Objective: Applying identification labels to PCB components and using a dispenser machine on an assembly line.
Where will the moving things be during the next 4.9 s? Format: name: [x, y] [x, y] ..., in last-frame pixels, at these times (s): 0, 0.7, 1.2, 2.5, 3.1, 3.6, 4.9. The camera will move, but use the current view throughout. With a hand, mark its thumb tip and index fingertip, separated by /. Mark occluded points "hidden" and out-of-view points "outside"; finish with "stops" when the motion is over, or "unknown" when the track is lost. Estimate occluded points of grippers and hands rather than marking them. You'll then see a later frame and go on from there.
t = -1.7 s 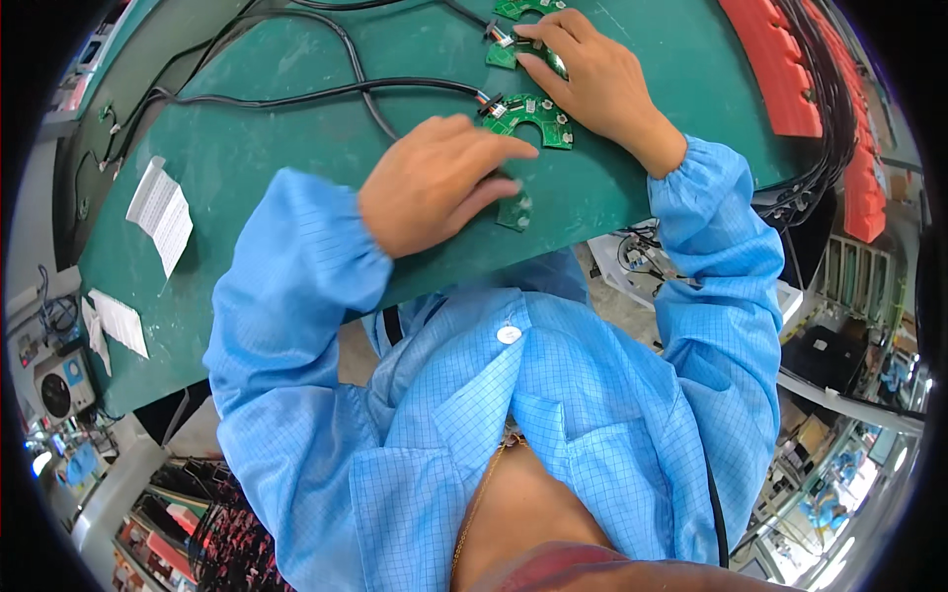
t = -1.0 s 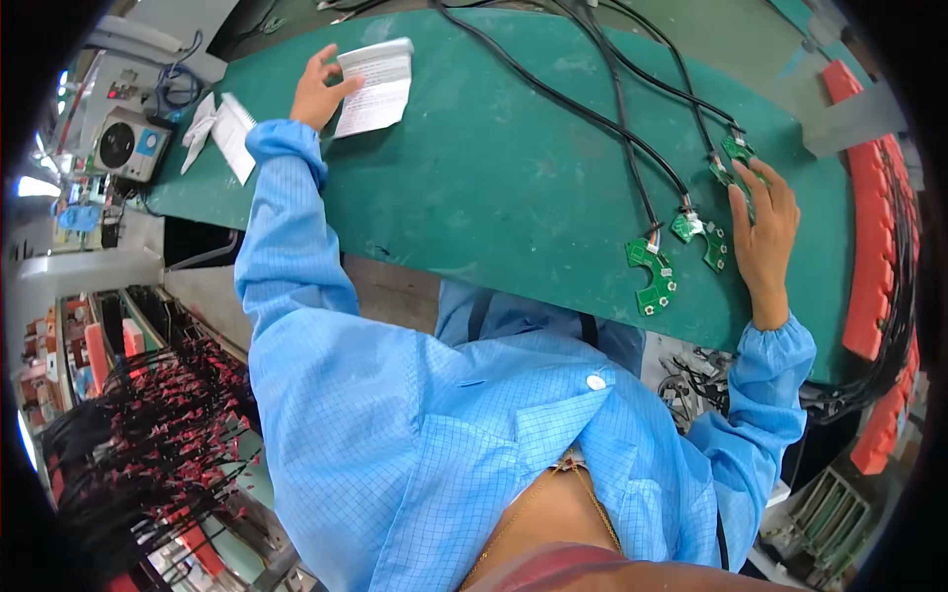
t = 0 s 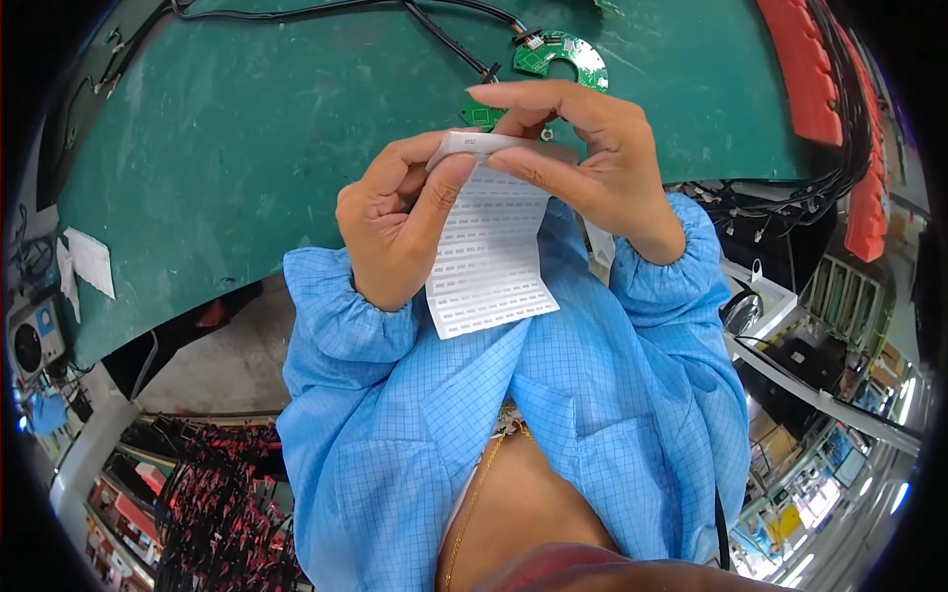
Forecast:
white label sheet: [489, 244] [482, 257] [521, 278] [475, 242] [471, 225] [471, 221] [473, 230]
left hand: [463, 160]/[461, 129] [469, 180]/[464, 161] [511, 218]/[507, 207] [469, 158]/[443, 118] [460, 155]/[434, 133] [458, 158]/[433, 136] [514, 161]/[492, 138]
right hand: [497, 163]/[480, 106] [500, 168]/[505, 152] [506, 113]/[513, 101] [499, 189]/[488, 134] [512, 160]/[518, 135] [553, 114]/[556, 102] [558, 44]/[568, 41]

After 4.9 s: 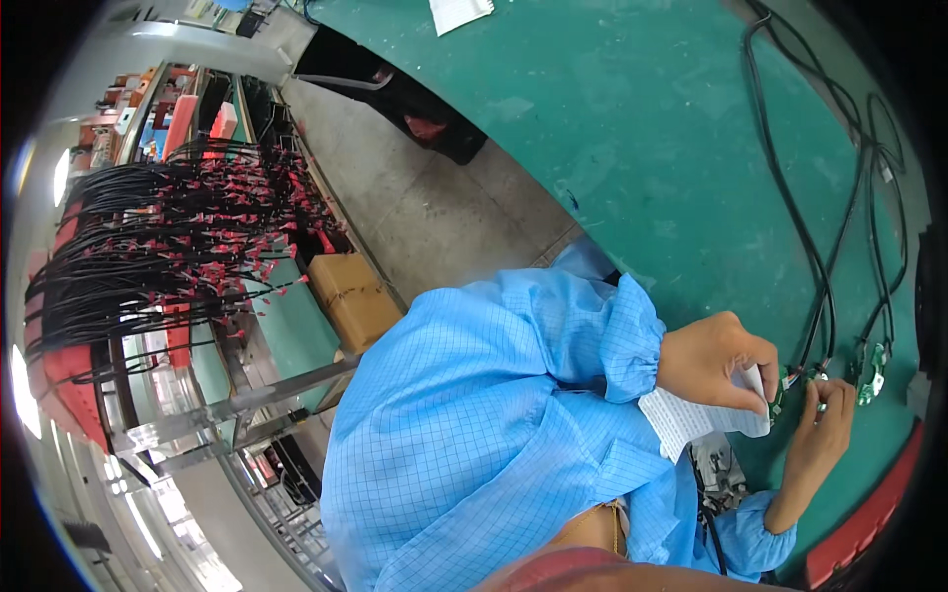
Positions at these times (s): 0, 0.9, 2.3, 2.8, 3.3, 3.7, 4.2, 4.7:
white label sheet: [699, 414] [684, 408] [689, 387] [600, 41] [644, 61] [644, 61] [644, 61] [733, 197]
green curved circuit board with black cable: hidden [861, 391] [861, 391] [861, 391] [861, 391] [843, 381] [848, 357] [848, 357]
left hand: [752, 419]/[761, 396] [733, 400]/[743, 382] [731, 350]/[736, 334] outside [821, 378]/[858, 379] [817, 358]/[836, 360] [838, 316]/[873, 305] [747, 118]/[746, 104]
right hand: [819, 386]/[823, 391] [879, 400]/[875, 396] [877, 354]/[885, 350] [869, 373]/[881, 376] [863, 377]/[879, 374] [862, 384]/[879, 377] [840, 385]/[853, 367] [868, 364]/[880, 348]

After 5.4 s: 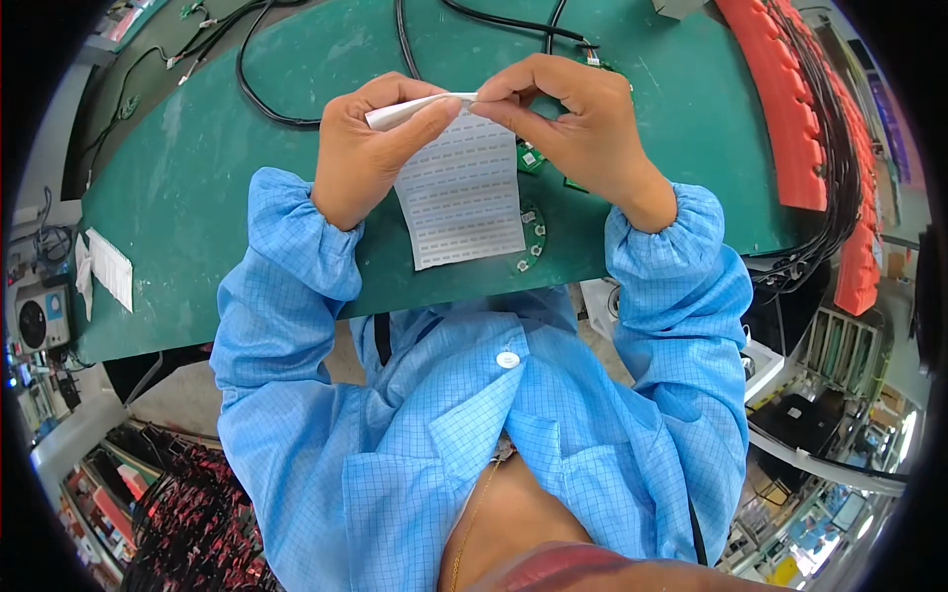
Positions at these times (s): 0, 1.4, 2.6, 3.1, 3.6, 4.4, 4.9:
white label sheet: [459, 185] [181, 201] stops
green curved circuit board with black cable: [530, 237] [530, 237] [530, 237] [534, 239] outside outside hidden
green curved circuit board with black cable: [533, 157] [533, 157] [533, 157] [561, 181] hidden outside hidden
green curved circuit board with black cable: hidden [550, 99] [564, 103] [540, 107] [594, 99] outside hidden
green curved circuit board with black cable: [604, 68] hidden [602, 84] [563, 67] [608, 100] outside outside
left hand: [452, 110]/[450, 105] [142, 201]/[143, 196] [393, 155]/[383, 91] [486, 224]/[492, 170] outside outside outside
right hand: [483, 112]/[486, 93] [553, 88]/[554, 87] [583, 86]/[620, 73] [541, 105]/[561, 38] [613, 120]/[579, 66] unknown

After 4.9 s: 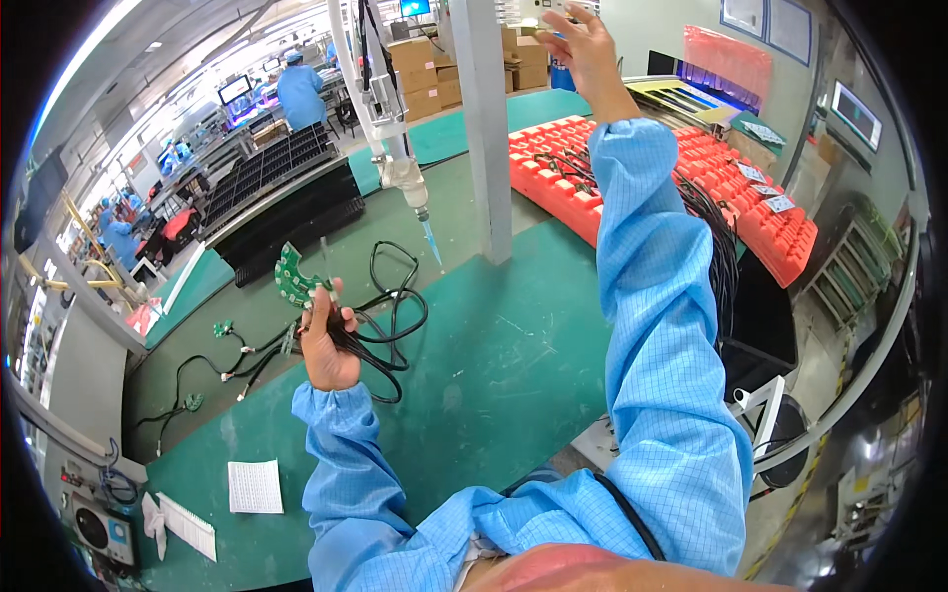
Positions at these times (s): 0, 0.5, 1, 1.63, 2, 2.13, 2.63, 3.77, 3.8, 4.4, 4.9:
green curved circuit board with black cable: [307, 284] [348, 275] [350, 272] [379, 274] [393, 286] [392, 287] [391, 289] [435, 339] [435, 340] [432, 356] [438, 362]
green curved circuit board with black cable: [289, 275] [303, 277] [305, 275] [342, 274] [354, 269] [354, 268] [351, 272] [394, 288] [394, 289] [433, 321] [443, 335]
green curved circuit board with black cable: [292, 266] [289, 291] [287, 289] [305, 282] [316, 279] [316, 281] [315, 284] [365, 276] [364, 277] [395, 279] [397, 289]
green curved circuit board with black cable: [292, 337] [295, 338] [291, 334] [283, 339] [291, 335] [291, 335] [290, 335] [325, 297] [325, 298] [341, 290] [346, 291]
left hand: [316, 289]/[318, 293] [337, 295]/[334, 302] [342, 291]/[337, 295] [372, 295]/[371, 301] [385, 298]/[386, 307] [386, 295]/[386, 303] [385, 298]/[386, 303] [416, 317]/[394, 323] [416, 317]/[394, 324] [410, 311]/[401, 325] [420, 319]/[411, 330]
right hand: [558, 6]/[548, 11] [528, 8]/outside [529, 0]/outside [402, 228]/[433, 112] [398, 261]/[403, 164] [398, 263]/[398, 176] [400, 259]/[365, 214] [401, 274]/[389, 204] [402, 277]/[390, 209] [419, 254]/[420, 189] [403, 281]/[392, 220]

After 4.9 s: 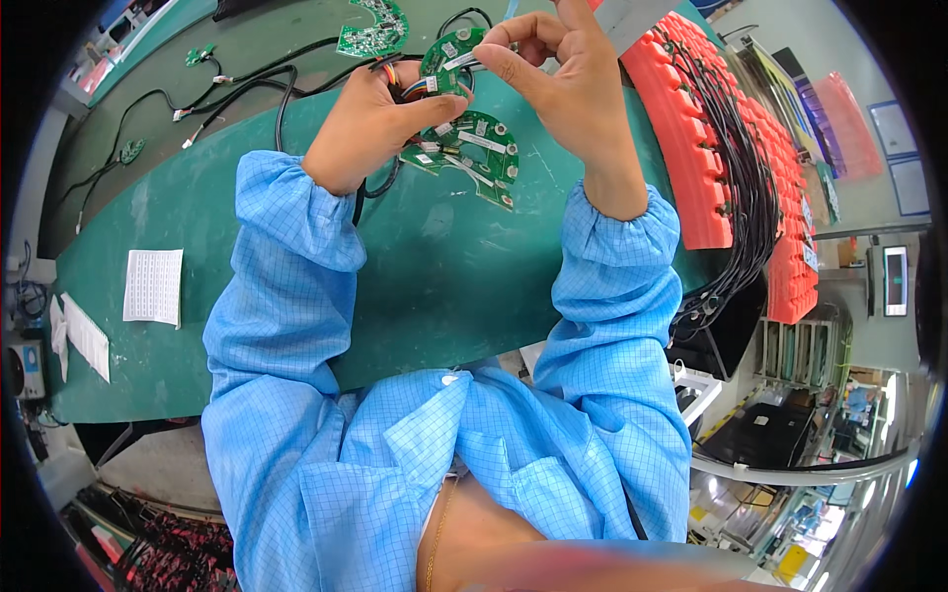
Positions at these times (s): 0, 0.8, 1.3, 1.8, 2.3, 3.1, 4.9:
green curved circuit board with black cable: [467, 175] [467, 178] [446, 215] [447, 187] [450, 194] [455, 195] hidden
green curved circuit board with black cable: [484, 141] [490, 145] [472, 192] [487, 171] [475, 175] [480, 174] hidden
green curved circuit board with black cable: [450, 53] [455, 61] [500, 130] [507, 96] [500, 115] [463, 132] hidden
green curved circuit board with black cable: [375, 27] [382, 31] [470, 79] [460, 52] [453, 57] [447, 60] hidden
left hand: [465, 106]/[441, 114] [467, 111]/[429, 116] [468, 93]/[478, 85] [474, 96]/[469, 72] [480, 112]/[466, 87] [478, 114]/[464, 84] [608, 240]/[627, 213]
right hand: [480, 45]/outside [483, 54]/outside [514, 29]/outside [516, 51]/outside [481, 51]/[485, 37] [466, 48]/[483, 26] [876, 120]/[884, 127]

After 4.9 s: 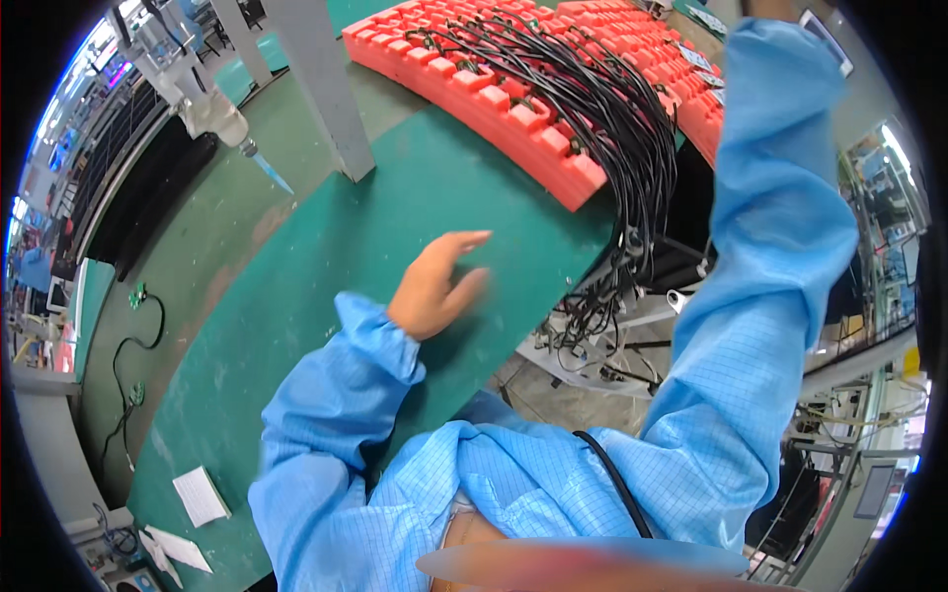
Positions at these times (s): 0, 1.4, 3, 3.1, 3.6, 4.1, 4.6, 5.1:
left hand: [481, 274]/[481, 236] [454, 273]/[459, 261] [443, 274]/[451, 262] [447, 275]/[452, 262] [447, 270]/[454, 258] [454, 263]/[460, 255] [473, 233]/[471, 231] [355, 282]/[365, 258]
right hand: outside [396, 32]/[403, 29] outside outside outside [576, 12]/[583, 16] [582, 17]/[581, 8] [421, 87]/[400, 78]

